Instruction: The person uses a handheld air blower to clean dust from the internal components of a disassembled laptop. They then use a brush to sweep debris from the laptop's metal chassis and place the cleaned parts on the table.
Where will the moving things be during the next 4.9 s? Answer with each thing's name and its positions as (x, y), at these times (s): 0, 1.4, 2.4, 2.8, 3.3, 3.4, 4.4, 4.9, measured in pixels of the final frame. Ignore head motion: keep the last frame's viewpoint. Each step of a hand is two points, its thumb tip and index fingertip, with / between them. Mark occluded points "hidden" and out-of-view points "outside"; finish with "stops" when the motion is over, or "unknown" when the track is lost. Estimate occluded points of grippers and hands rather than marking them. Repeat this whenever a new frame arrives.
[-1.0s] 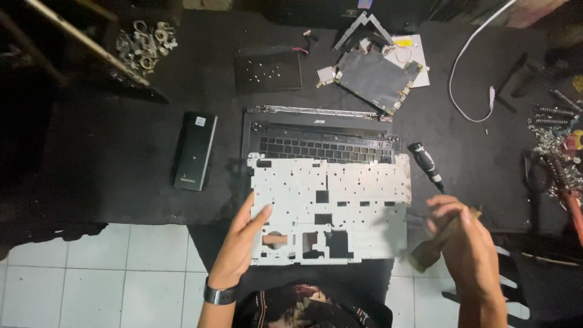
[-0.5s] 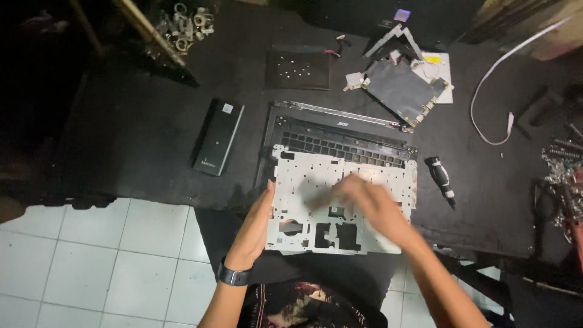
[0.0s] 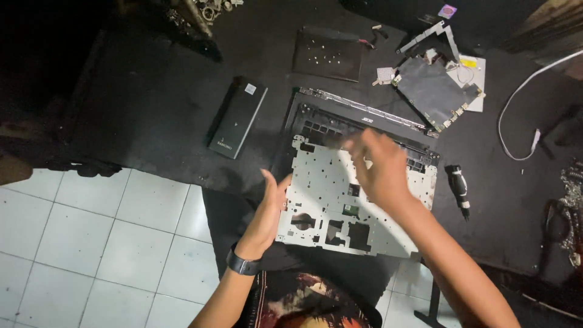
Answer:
small wooden-handled brush: (357, 150) (391, 175) (368, 244) (403, 217) (441, 207) (451, 213) (377, 222) (307, 212)
left hand: (258, 171)/(293, 169) (298, 186)/(289, 173) (300, 190)/(285, 172) (304, 189)/(282, 174) (300, 190)/(279, 174) (300, 190)/(280, 173) (286, 184)/(282, 175) (260, 174)/(289, 171)
right hand: (341, 159)/(342, 160) (385, 176)/(376, 180) (393, 254)/(378, 250) (413, 213)/(402, 215) (436, 212)/(431, 217) (454, 209)/(448, 216) (371, 228)/(371, 229) (294, 229)/(296, 227)

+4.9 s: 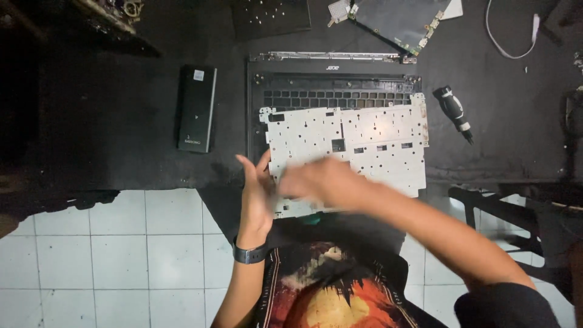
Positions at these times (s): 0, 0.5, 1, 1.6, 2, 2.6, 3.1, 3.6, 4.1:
perforated silver metal plate: (346, 155) (350, 163) (350, 156) (324, 168) (348, 171) (428, 144) (444, 130) (459, 114) (395, 109)
small wooden-handled brush: (290, 185) (290, 150) (392, 143) (550, 196) (487, 203) (510, 200) (509, 198) (524, 194) (493, 142)
black laptop palmrest keyboard frame: (335, 102) (335, 102) (335, 102) (335, 102) (335, 102) (335, 102) (335, 102) (319, 153) (273, 218)
left hand: (234, 160)/(271, 148) (229, 159)/(270, 144) (283, 147)/(266, 146) (240, 168)/(235, 155) (238, 159)/(238, 149) (273, 202)/(289, 214) (269, 194)/(280, 200) (266, 199)/(275, 216) (199, 238)/(213, 242)
right hand: (279, 205)/(285, 202) (286, 142)/(289, 143) (403, 140)/(401, 147) outside/(567, 189) (507, 212)/(461, 178) (493, 185)/(496, 189) (502, 178)/(497, 177) (520, 172)/(512, 179) (475, 136)/(476, 148)

